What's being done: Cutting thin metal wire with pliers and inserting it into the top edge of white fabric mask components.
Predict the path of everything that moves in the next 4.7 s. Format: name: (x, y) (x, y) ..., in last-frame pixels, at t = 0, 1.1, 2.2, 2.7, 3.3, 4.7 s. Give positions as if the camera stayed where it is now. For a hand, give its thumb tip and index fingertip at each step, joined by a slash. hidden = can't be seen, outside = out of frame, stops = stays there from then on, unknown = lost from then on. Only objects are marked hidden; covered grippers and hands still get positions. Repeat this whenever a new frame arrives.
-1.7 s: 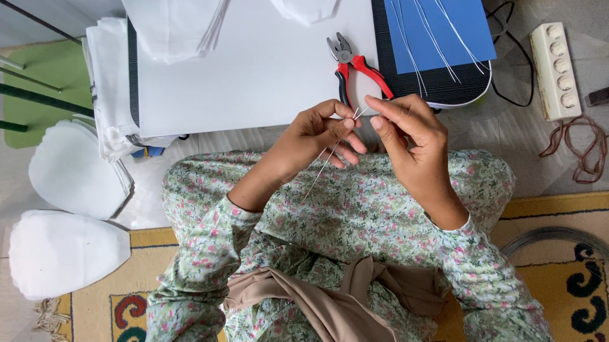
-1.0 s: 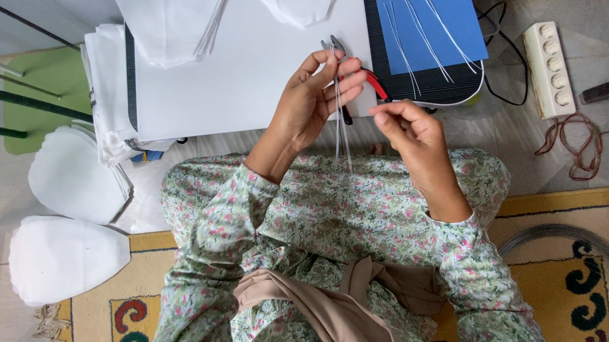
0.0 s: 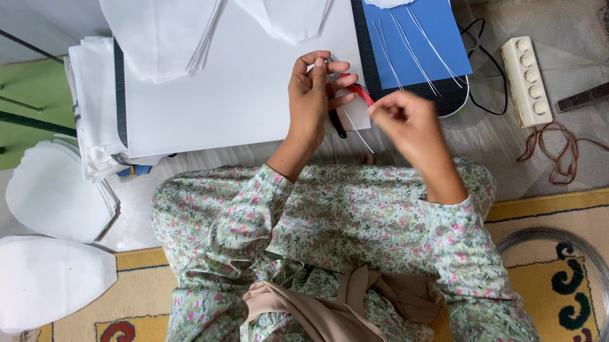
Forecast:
thin metal wire: (343, 107) (327, 117) stops
thin metal wire: (372, 106) (395, 67) (395, 61) (393, 58) (395, 61) (390, 64)
left hand: (319, 60)/(327, 58) (305, 70)/(315, 69) stops
right hand: (370, 114)/(369, 113) (401, 67)/(404, 71) (397, 52)/(401, 59) (399, 51)/(401, 56) (404, 53)/(401, 53) (394, 66)/(395, 67)

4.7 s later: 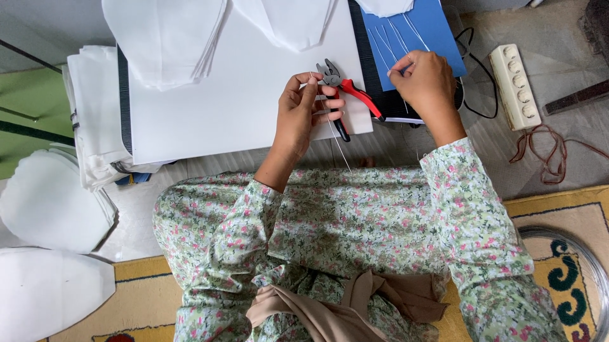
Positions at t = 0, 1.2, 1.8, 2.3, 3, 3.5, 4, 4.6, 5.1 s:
thin metal wire: (330, 124) (344, 138) (381, 104) (392, 106) (369, 101) (367, 101) (370, 113) (343, 115) (327, 147)
left hand: (313, 79)/(321, 80) (339, 89)/(347, 84) (385, 99)/(387, 87) (391, 98)/(393, 85) (354, 78)/(355, 68) (345, 81)/(345, 73) (394, 126)/(411, 120) (364, 123)/(368, 128) (348, 149)/(354, 148)
right hand: (393, 73)/(394, 74) (387, 82)/(369, 72) (383, 99)/(396, 91) (391, 112)/(397, 103) (401, 134)/(389, 120) (391, 132)/(389, 131) (402, 138)/(402, 134) (394, 145)/(390, 132) (382, 149)/(379, 148)

